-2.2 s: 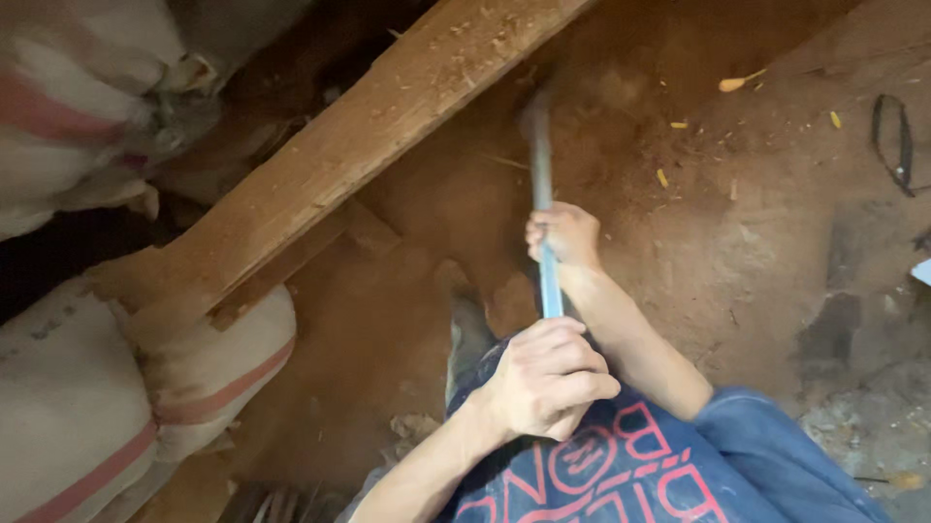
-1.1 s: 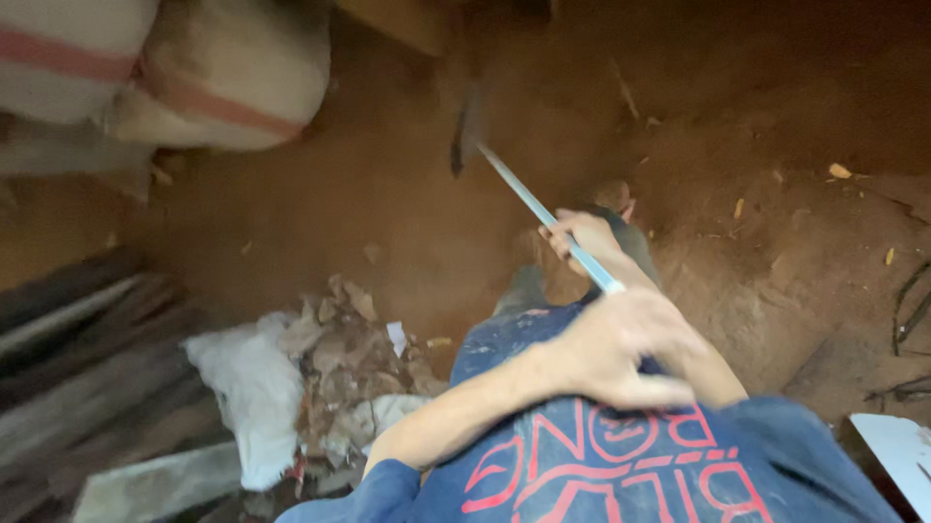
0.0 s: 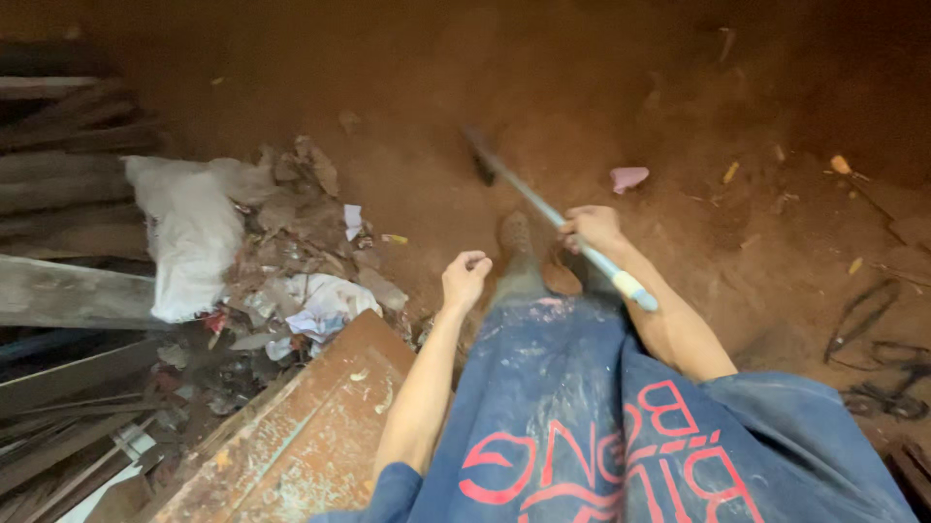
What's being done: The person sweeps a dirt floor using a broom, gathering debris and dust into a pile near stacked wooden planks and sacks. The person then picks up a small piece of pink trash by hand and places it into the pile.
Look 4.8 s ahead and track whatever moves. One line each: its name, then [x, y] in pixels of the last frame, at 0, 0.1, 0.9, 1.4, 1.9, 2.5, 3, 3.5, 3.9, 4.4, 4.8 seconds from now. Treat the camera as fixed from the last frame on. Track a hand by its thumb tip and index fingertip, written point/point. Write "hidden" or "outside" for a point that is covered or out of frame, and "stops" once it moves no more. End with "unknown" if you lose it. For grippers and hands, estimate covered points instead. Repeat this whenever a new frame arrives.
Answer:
broom with light blue handle: [541, 206] [577, 196] [527, 175] [703, 324] [857, 382] outside outside outside outside outside [900, 259]
long black strap: [861, 317] [861, 317] [861, 317] [861, 317] [861, 317] [861, 317] [861, 317] [861, 317] [861, 317] [861, 317] [869, 281]
left hand: [486, 263]/[480, 257] [470, 273]/[465, 267] [413, 243]/[413, 238] [563, 265]/[567, 251] [853, 447]/[885, 429] outside outside outside outside [912, 382]/[893, 369] [843, 377]/[827, 362]
right hand: [571, 225]/[570, 218] [599, 219]/[601, 222] [532, 202]/[527, 206] [664, 372]/[663, 369] [774, 345]/[761, 348] outside [868, 337]/[865, 336] outside outside [896, 353]/[922, 355] [837, 338]/[854, 331]

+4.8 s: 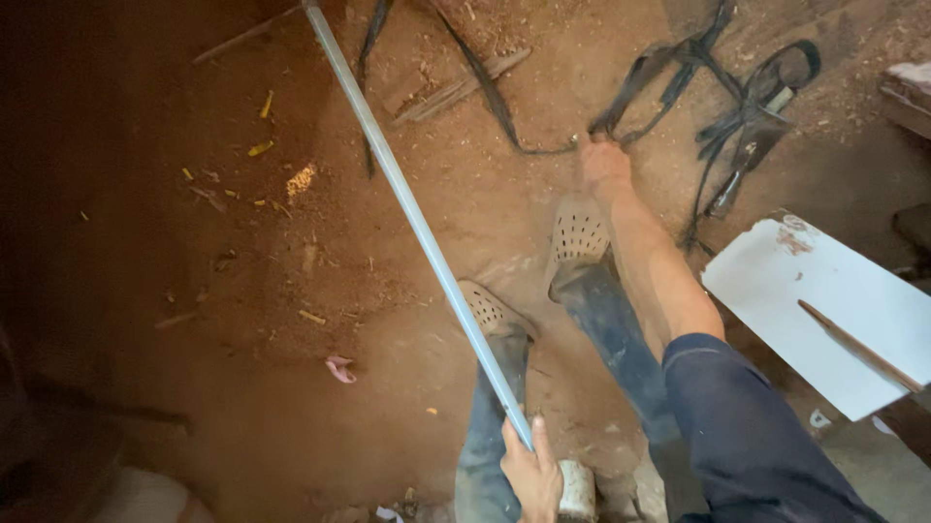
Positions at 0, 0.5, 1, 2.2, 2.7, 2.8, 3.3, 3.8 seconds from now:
broom with light blue handle: [403, 196] [433, 242] outside outside outside outside outside outside
left hand: [535, 418]/[517, 406] outside/[466, 521] outside outside unknown
right hand: [590, 163]/[587, 129] [734, 360]/[743, 334] outside/[584, 492] [227, 326]/[226, 367] outside outside outside outside

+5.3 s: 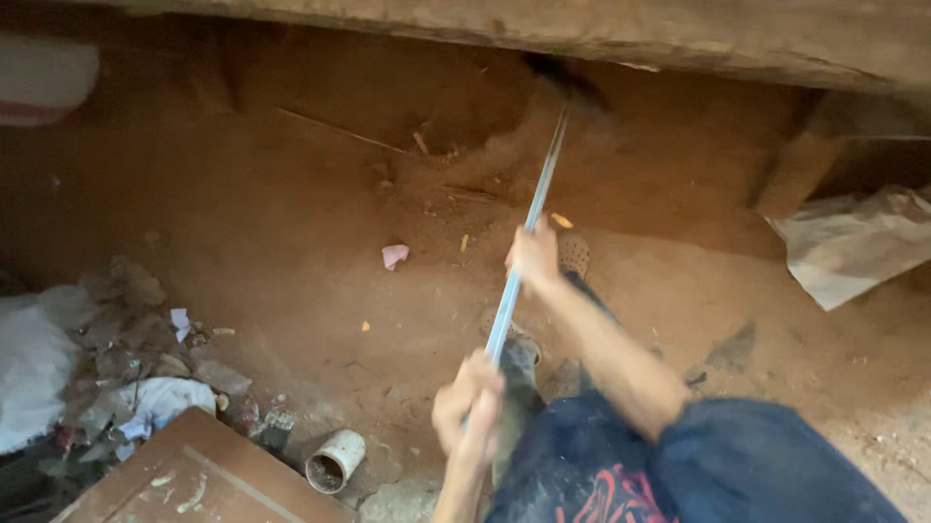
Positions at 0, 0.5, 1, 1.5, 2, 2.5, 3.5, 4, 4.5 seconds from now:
broom with light blue handle: [534, 215] [455, 263] [440, 250] [568, 242] [536, 259] [695, 230] [400, 370] [403, 485] [362, 493]
left hand: [488, 389]/[496, 394] [436, 476]/[431, 486] [396, 391]/[413, 373] [484, 382]/[485, 392] [488, 472]/[465, 482] [665, 307]/[636, 327] [311, 489]/[297, 499] outside outside
right hand: [520, 232]/[525, 224] [472, 281]/[474, 280] [465, 270]/[467, 266] [566, 245]/[569, 246] [499, 283]/[508, 280] [660, 227]/[659, 228] [412, 342]/[411, 345] [438, 420]/[438, 425] outside/[384, 506]

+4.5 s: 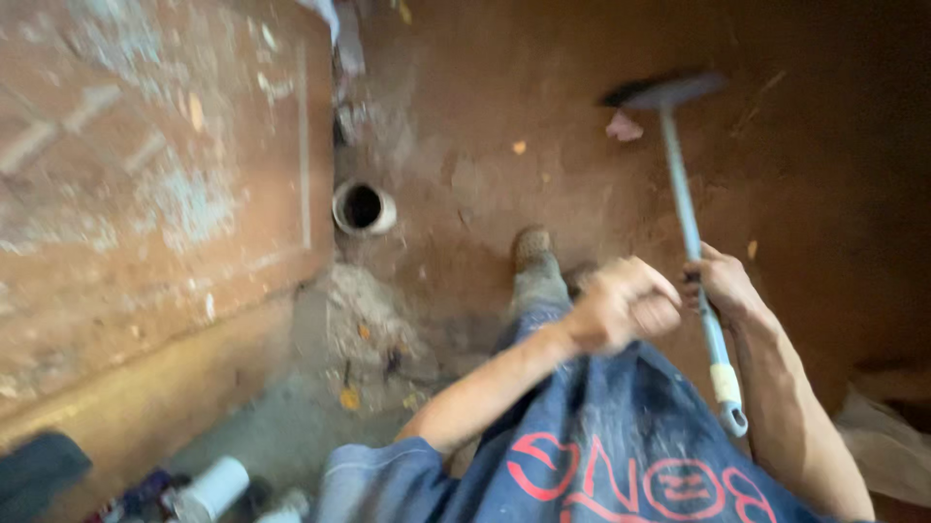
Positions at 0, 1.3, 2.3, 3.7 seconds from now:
broom with light blue handle: [687, 218] [698, 294] [707, 294] outside
left hand: [674, 312]/[672, 302] [594, 268]/[592, 276] [561, 254]/[560, 261] outside
right hand: [685, 267]/[676, 249] [714, 324]/[706, 307] [729, 358]/[719, 339] outside

